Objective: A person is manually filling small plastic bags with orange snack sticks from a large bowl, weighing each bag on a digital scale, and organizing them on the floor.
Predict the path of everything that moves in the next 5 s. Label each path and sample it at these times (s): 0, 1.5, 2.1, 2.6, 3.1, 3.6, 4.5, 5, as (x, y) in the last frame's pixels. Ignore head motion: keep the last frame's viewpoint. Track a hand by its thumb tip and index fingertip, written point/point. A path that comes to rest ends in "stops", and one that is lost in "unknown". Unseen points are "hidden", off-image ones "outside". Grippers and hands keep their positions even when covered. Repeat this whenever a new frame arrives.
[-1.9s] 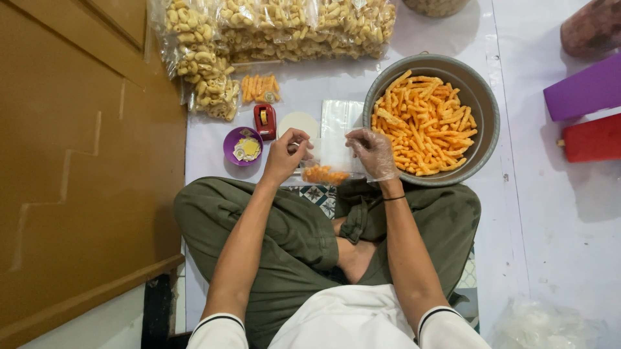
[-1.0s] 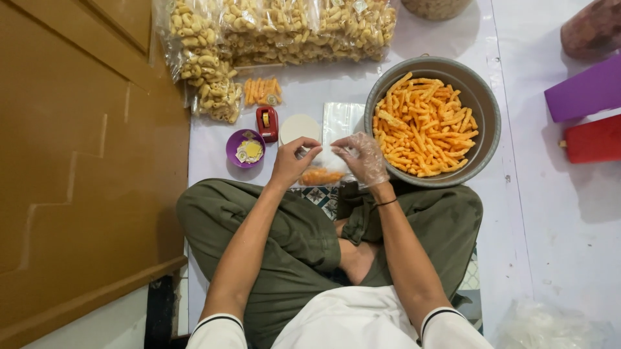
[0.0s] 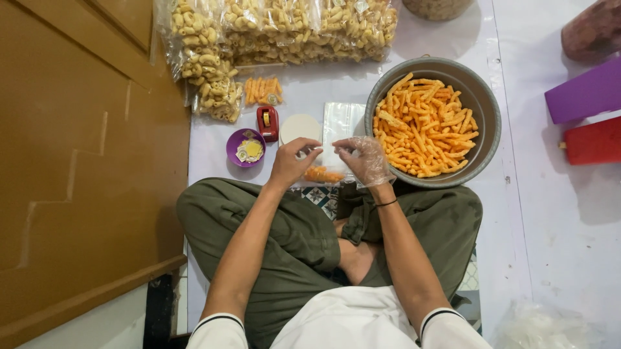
left hand: (320, 152)/(319, 145) (312, 149)/(316, 146) (310, 150)/(313, 144) (310, 145)/(314, 140) (305, 148)/(310, 143) (307, 148)/(308, 141) (306, 143)/(307, 140) (306, 150)/(307, 144)

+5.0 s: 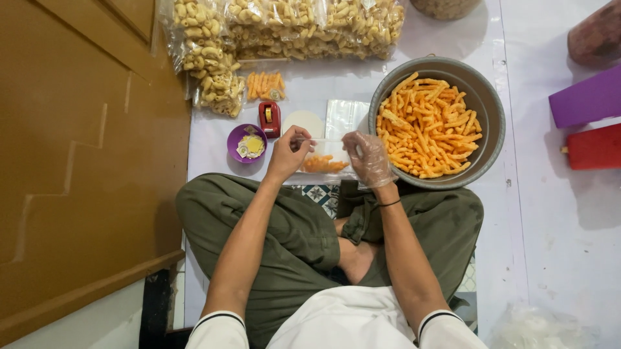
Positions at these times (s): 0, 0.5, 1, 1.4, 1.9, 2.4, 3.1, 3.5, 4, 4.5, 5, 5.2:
small clear bag of orange snack sticks: (325, 158) (321, 161) (325, 159) (328, 157) (329, 157) (327, 157) (326, 158) (335, 149) stops
left hand: (309, 144)/(310, 139) (322, 149)/(319, 145) (322, 148)/(321, 142) (313, 145)/(318, 141) (316, 143)/(317, 133) (323, 146)/(321, 140) (323, 143)/(321, 143) (277, 142)/(272, 133) (271, 139)/(262, 126) (267, 129)/(268, 131) (268, 129)/(269, 133) (269, 134)/(271, 135)
right hand: (346, 143)/(342, 144) (337, 152)/(332, 147) (342, 146)/(338, 138) (347, 141)/(345, 138) (345, 140)/(348, 134) (343, 148)/(341, 141) (331, 148)/(334, 145) (346, 136)/(348, 138) (349, 134)/(355, 136) stops

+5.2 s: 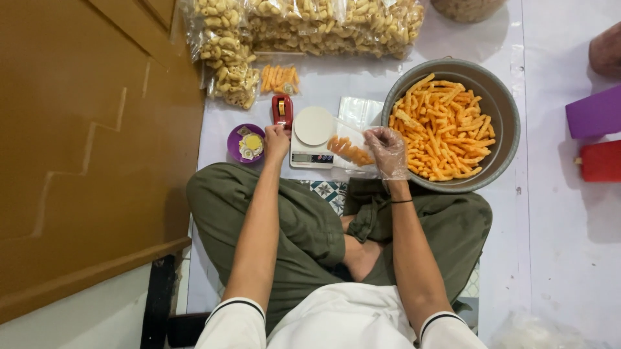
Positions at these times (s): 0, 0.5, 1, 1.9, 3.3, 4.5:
left hand: (280, 128)/(281, 129) (279, 128)/(281, 130) (281, 127)/(283, 133) (281, 131)/(282, 134) (347, 143)/(339, 126) (349, 145)/(348, 138)
right hand: (362, 132)/(367, 134) (362, 133)/(366, 136) (361, 132)/(366, 134) (360, 134)/(363, 138) (350, 140)/(351, 143) (353, 140)/(358, 136)

